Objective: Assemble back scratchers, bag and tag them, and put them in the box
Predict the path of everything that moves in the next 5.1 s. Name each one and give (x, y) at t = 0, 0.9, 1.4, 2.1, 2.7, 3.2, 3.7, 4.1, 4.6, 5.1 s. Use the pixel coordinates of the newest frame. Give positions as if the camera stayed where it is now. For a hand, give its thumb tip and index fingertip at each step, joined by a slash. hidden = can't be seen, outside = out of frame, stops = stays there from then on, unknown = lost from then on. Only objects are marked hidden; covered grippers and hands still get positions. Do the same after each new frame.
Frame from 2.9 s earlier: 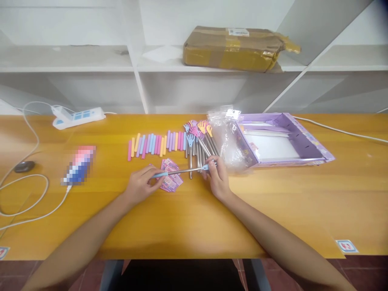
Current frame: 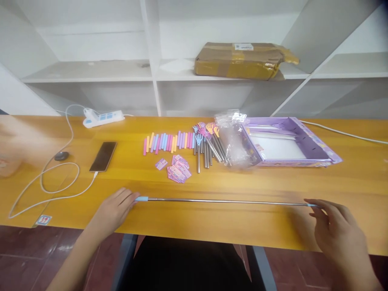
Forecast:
blue telescopic back scratcher: (224, 201) (196, 207) (192, 204) (197, 199) (206, 202) (208, 202) (191, 204) (188, 205) (188, 201) (211, 202)
left hand: (133, 200)/(139, 196) (181, 208)/(185, 203) (182, 206)/(178, 204) (139, 192)/(137, 198) (121, 193)/(120, 202) (114, 194)/(115, 202) (166, 201)/(168, 206) (165, 201)/(165, 205) (165, 200)/(164, 204) (108, 196)/(108, 203)
right hand: (313, 207)/(306, 202) (214, 209)/(204, 204) (204, 206)/(199, 203) (268, 202)/(261, 201) (297, 206)/(299, 203) (304, 206)/(304, 207) (215, 203)/(213, 210) (203, 205)/(203, 205) (209, 202)/(203, 200) (303, 206)/(297, 204)

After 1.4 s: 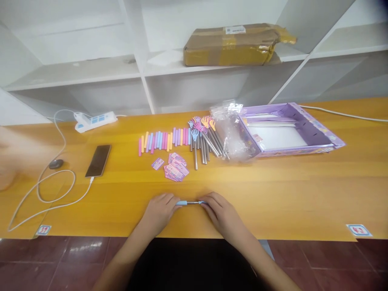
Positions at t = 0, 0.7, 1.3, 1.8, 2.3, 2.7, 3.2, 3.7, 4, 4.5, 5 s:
blue telescopic back scratcher: (190, 203) (195, 197) (205, 200) (206, 200) (190, 203) (187, 204) (187, 201) (210, 200) (212, 198) (222, 193) (220, 197)
left hand: (181, 206)/(177, 204) (135, 196)/(135, 202) (118, 199)/(118, 208) (111, 200)/(113, 208) (164, 202)/(167, 206) (164, 201)/(165, 206) (164, 200)/(164, 205) (105, 202)/(106, 210) (113, 203)/(114, 209) (133, 193)/(129, 202) unknown
right hand: (203, 204)/(198, 202) (268, 195)/(260, 194) (298, 196)/(300, 193) (305, 196)/(305, 196) (214, 200)/(212, 208) (202, 203)/(202, 203) (208, 200)/(201, 198) (304, 196)/(297, 194) (295, 192)/(297, 189) (313, 189)/(309, 183) (300, 188)/(304, 180)

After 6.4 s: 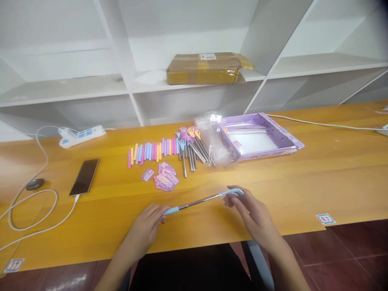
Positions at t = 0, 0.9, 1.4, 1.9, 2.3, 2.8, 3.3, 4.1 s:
blue telescopic back scratcher: (200, 201) (175, 164) (175, 166) (172, 167) (172, 171) (180, 178) (180, 177) (186, 171)
clear plastic bag: hidden hidden (214, 141) (210, 134) (169, 184) (172, 183) (165, 177) (124, 165)
left hand: (163, 216)/(171, 209) (167, 178)/(170, 176) (169, 184)/(174, 186) (170, 184)/(174, 186) (175, 190)/(177, 187) (182, 200)/(181, 203) (179, 195)/(177, 199) (144, 167)/(146, 171)
right hand: (234, 196)/(229, 189) (216, 148)/(225, 146) (216, 151)/(223, 141) (221, 144)/(221, 140) (182, 181)/(182, 179) (180, 177)/(180, 181) (178, 181)/(178, 182) (196, 175)/(192, 173)

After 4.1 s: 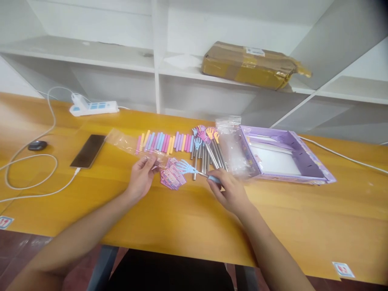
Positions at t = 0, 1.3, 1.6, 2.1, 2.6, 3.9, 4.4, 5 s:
blue telescopic back scratcher: (199, 173) (187, 176) (181, 167) (171, 172) (167, 173) (163, 167) (173, 174) (172, 175)
clear plastic bag: (135, 149) (138, 150) (129, 144) (136, 151) (149, 161) (160, 170) (170, 172) (169, 171)
left hand: (156, 157)/(156, 161) (169, 170)/(166, 170) (157, 156)/(156, 157) (168, 169)/(170, 169) (173, 175)/(176, 178) (177, 182)/(180, 184) (184, 197)/(185, 204) (188, 208)/(185, 207)
right hand: (209, 180)/(206, 176) (197, 184)/(196, 178) (203, 180)/(199, 178) (195, 190)/(192, 187) (193, 194)/(192, 186) (196, 197)/(191, 199) (188, 202)/(187, 200) (186, 202)/(187, 192)

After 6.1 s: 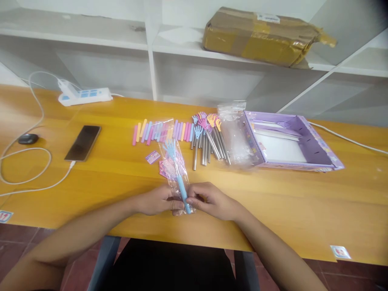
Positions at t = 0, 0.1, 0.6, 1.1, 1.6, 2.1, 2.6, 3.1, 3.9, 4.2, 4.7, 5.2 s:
blue telescopic back scratcher: (179, 178) (180, 180) (186, 216) (178, 231) (175, 230) (174, 229) (173, 230) (172, 230) (173, 230) stops
clear plastic bag: (175, 168) (178, 170) (186, 223) (179, 223) (175, 221) (174, 220) (173, 220) (171, 220) (174, 220) stops
pink and purple paper tag: hidden hidden hidden hidden hidden hidden (182, 178) (182, 181) (192, 170) (190, 167) (182, 171) (180, 175)
left hand: (187, 208)/(188, 213) (187, 211)/(188, 216) (183, 195)/(177, 199) (180, 183)/(180, 178) (177, 181)/(176, 176) (174, 171)/(174, 174) (169, 163)/(169, 174) (171, 164)/(166, 169) (175, 172)/(179, 171) stops
right hand: (187, 201)/(198, 206) (188, 203)/(197, 208) (182, 200)/(186, 202) (188, 178)/(180, 177) (179, 182)/(173, 172) (183, 174)/(179, 169) (179, 175)/(180, 172) (175, 184)/(181, 175) (200, 168)/(193, 167) (195, 170)/(193, 167) (190, 174)/(187, 169) (191, 176)/(181, 170)

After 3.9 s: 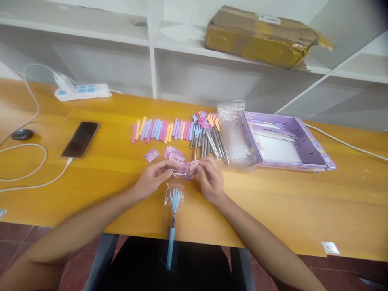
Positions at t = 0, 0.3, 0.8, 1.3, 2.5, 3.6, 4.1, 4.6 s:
pink and purple paper tag: (192, 168) (189, 165) (181, 170) (179, 173) (177, 179) stops
left hand: (174, 170)/(179, 169) (174, 171)/(180, 168) (173, 171)/(179, 167) (173, 171)/(181, 168) (173, 172)/(179, 167) (181, 185)/(179, 177) (182, 182)/(181, 177) (182, 182)/(181, 180)
right hand: (200, 166)/(192, 166) (194, 168)/(193, 165) (189, 172)/(186, 167) (190, 175)/(181, 168) (189, 180)/(179, 173) (193, 183)/(182, 182) (193, 188)/(183, 189) (180, 186)/(181, 179)

